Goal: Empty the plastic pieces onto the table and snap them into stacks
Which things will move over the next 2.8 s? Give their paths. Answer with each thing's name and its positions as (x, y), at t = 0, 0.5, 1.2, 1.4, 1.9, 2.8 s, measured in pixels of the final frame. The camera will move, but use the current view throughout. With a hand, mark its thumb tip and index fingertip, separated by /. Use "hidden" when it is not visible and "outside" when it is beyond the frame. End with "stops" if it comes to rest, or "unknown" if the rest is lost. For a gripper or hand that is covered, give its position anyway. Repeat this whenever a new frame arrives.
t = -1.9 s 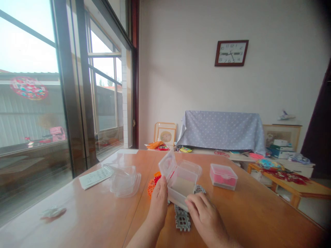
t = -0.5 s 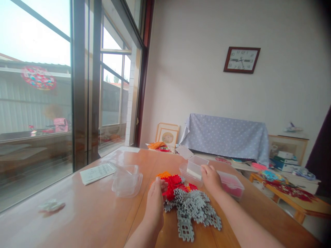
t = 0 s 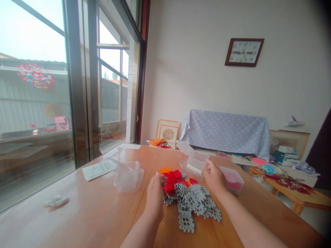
clear plastic box with latching lid: (231, 180) (231, 180) (231, 180) (231, 180) (231, 180) (225, 176)
pile of grey, red and orange plastic pieces: (186, 196) (180, 193) (182, 196) (182, 195) (181, 192) (189, 193)
batch of red plastic pieces: (232, 181) (232, 181) (232, 181) (232, 181) (232, 181) (225, 177)
left hand: (159, 173)/(165, 177) (166, 181)/(164, 176) (185, 210)/(183, 206) (191, 221)/(188, 210) (194, 213)/(192, 210) (187, 203)/(189, 205)

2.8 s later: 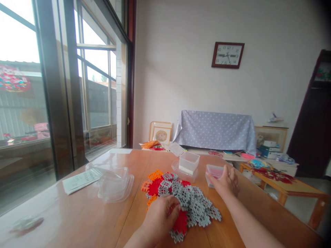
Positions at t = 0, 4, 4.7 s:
clear plastic box with latching lid: (216, 176) (184, 194) (187, 183)
batch of red plastic pieces: (216, 176) (184, 197) (186, 186)
left hand: (178, 208)/(179, 210) (181, 207)/(162, 175) (160, 183)/(165, 181)
right hand: (210, 172)/(227, 166) (202, 186)/(189, 187) unknown

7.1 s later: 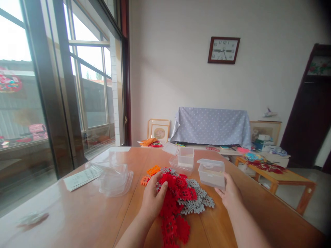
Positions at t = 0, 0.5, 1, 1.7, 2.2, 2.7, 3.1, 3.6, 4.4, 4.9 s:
pile of grey, red and orange plastic pieces: (177, 195) (177, 195) (177, 195) (167, 199) (167, 199) (166, 201) (169, 197) (172, 192) (169, 192) (165, 191)
batch of red plastic pieces: (173, 203) (173, 203) (173, 203) (170, 200) (165, 197) (162, 201) hidden hidden hidden hidden
left hand: (166, 183)/(163, 173) (163, 181)/(161, 175) (169, 187)/(160, 173) (162, 194)/(160, 184) (149, 183)/(150, 182) (149, 179)/(148, 178) (153, 182)/(148, 176) (155, 186)/(150, 177) (174, 190)/(173, 193) (183, 208)/(178, 209)

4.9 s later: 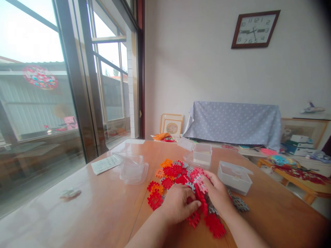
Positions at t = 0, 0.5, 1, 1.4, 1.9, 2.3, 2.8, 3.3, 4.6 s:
pile of grey, red and orange plastic pieces: (187, 187) (182, 186) (175, 186) (177, 187) (185, 195) (189, 191) (180, 189) (184, 191) (186, 193)
left hand: (200, 205)/(194, 206) (195, 206)/(189, 203) (190, 204)/(186, 202) (188, 202)/(185, 200) (186, 198)/(184, 198) (196, 204)/(192, 199) (203, 226)/(203, 196) (206, 225)/(195, 199) (199, 212)/(188, 183)
right hand: (204, 177)/(203, 171) (186, 166)/(185, 164) (164, 167)/(166, 159) (166, 167)/(167, 166) (175, 173)/(176, 176) (184, 158)/(181, 161) (171, 166)/(172, 163) (175, 166)/(176, 168) unknown

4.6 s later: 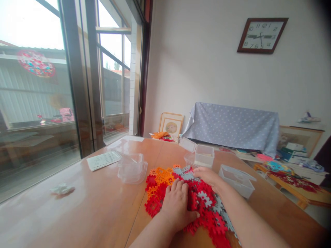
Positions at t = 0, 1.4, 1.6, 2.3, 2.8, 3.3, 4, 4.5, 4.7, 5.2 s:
pile of grey, red and orange plastic pieces: (188, 196) (192, 198) (191, 196) (189, 197) (184, 196) (182, 197) (191, 205) (191, 203) stops
left hand: (201, 217)/(190, 185) (204, 219)/(194, 184) (203, 211)/(195, 185) (194, 192)/(191, 181) (178, 172)/(177, 167) unknown

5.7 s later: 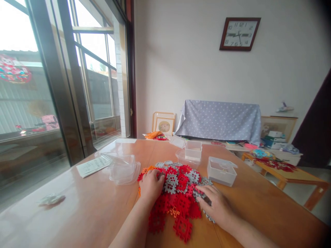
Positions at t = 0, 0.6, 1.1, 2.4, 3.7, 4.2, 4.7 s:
left hand: (163, 175)/(161, 175) (162, 176)/(163, 171) (166, 175)/(166, 173) (178, 191)/(175, 181) (159, 172)/(160, 173) (165, 184)/(160, 177) (161, 171)/(161, 168)
right hand: (201, 198)/(195, 188) (192, 173)/(187, 169) (217, 174)/(213, 172) unknown

